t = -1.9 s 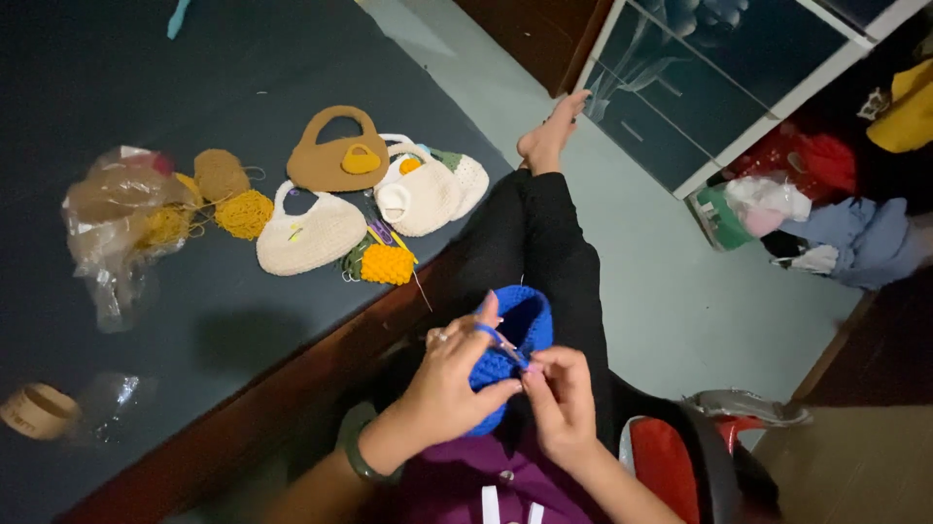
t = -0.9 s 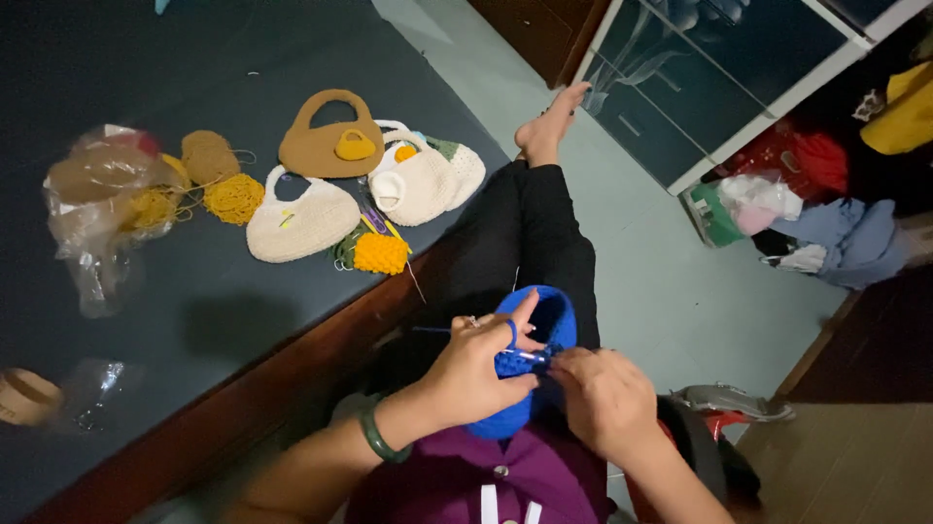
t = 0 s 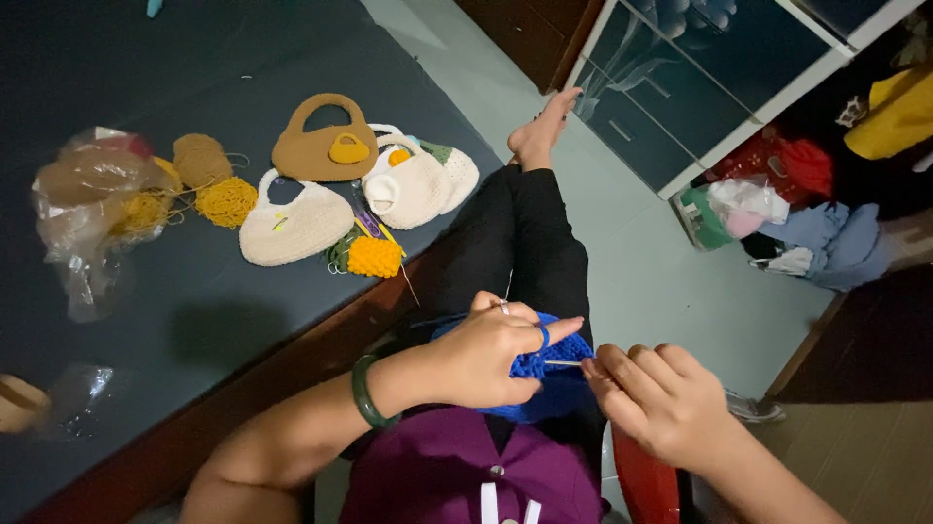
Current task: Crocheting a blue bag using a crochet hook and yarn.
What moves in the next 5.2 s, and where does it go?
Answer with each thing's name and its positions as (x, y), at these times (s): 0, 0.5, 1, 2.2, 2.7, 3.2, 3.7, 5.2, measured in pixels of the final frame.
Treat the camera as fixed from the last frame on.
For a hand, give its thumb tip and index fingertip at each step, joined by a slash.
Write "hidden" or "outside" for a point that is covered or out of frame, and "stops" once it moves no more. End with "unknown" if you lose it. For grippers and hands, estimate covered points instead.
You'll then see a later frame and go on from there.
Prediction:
blue crocheted bag: (542, 367) (555, 368) (502, 386) (479, 301) (472, 298) (480, 302) (489, 333) (506, 353)
metal crochet hook: (570, 364) (591, 377) (530, 353) (517, 346) (507, 334) (506, 353) (509, 360) (559, 356)
left hand: (529, 385)/(578, 327) (530, 401)/(533, 384) (520, 388)/(512, 367) (497, 367)/(490, 353) (508, 351)/(490, 335) (484, 366)/(477, 357) (486, 382)/(475, 371) (523, 380)/(530, 363)
right hand: (590, 364)/(604, 377) (620, 383)/(632, 382) (543, 366)/(527, 351) (547, 370)/(522, 339) (515, 358)/(507, 345) (544, 364)/(508, 340) (524, 373)/(501, 353) (577, 357)/(582, 361)

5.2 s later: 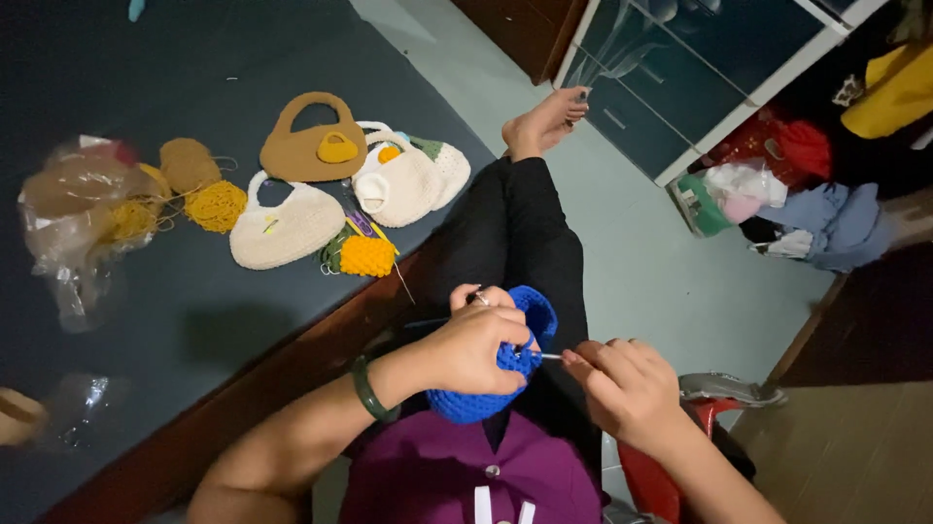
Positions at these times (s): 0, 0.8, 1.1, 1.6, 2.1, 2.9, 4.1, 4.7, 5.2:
blue crocheted bag: (499, 354) (533, 347) (501, 377) (488, 375) (491, 318) (505, 309) (498, 307) (481, 310) (505, 300)
metal crochet hook: (551, 355) (581, 379) (567, 384) (529, 368) (511, 368) (533, 346) (525, 354) (514, 356) (509, 340)
left hand: (516, 380)/(523, 363) (507, 388)/(529, 380) (527, 406)/(524, 388) (491, 407)/(483, 380) (483, 392)/(482, 362) (512, 357)/(503, 350) (502, 366)/(497, 356) (488, 380)/(484, 360) (491, 349)/(497, 315)
right hand: (569, 357)/(575, 360) (610, 390)/(604, 375) (586, 397)/(572, 369) (549, 382)/(530, 370) (555, 384)/(521, 366) (559, 371)/(547, 343) (562, 374)/(533, 346) (531, 371)/(508, 340) (522, 353)/(509, 343)

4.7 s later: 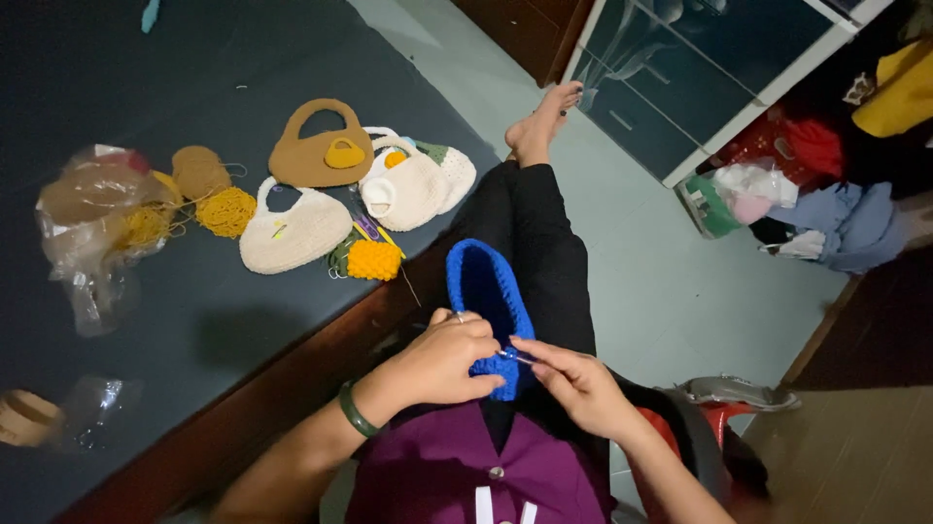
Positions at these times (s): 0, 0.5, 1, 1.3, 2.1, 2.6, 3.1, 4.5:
blue crocheted bag: (488, 313) (512, 303) (517, 331) (522, 335) (530, 355) (531, 362) (512, 369) (507, 333)
metal crochet hook: (522, 360) (517, 343) (533, 349) (561, 355) (565, 371) (569, 392) (546, 354) (536, 350)
left hand: (496, 383)/(492, 363) (499, 352)/(504, 318) (540, 381)/(522, 344) (540, 372)/(539, 354) (514, 390)/(522, 375) (504, 413)/(515, 401) (501, 391)/(504, 382) (479, 355)/(518, 310)
right hand: (540, 374)/(516, 343) (530, 356)/(517, 346) (550, 367)/(554, 352) (594, 368)/(579, 355) (583, 375)/(610, 391) (605, 400)/(600, 391) (560, 368)/(556, 368) (550, 363)/(534, 343)

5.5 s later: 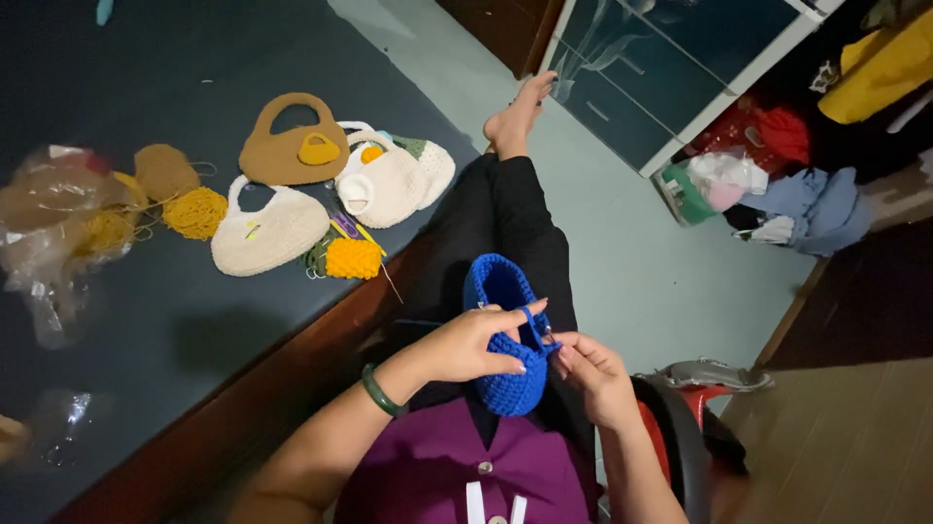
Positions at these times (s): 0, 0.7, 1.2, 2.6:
metal crochet hook: (551, 341) (546, 354) (546, 346) (531, 357)
left hand: (516, 369)/(543, 306) (519, 358)/(545, 314) (525, 363)/(541, 319) (502, 357)/(513, 339)
right hand: (565, 351)/(547, 345) (587, 377)/(561, 353) (564, 377)/(551, 352) (541, 372)/(537, 364)

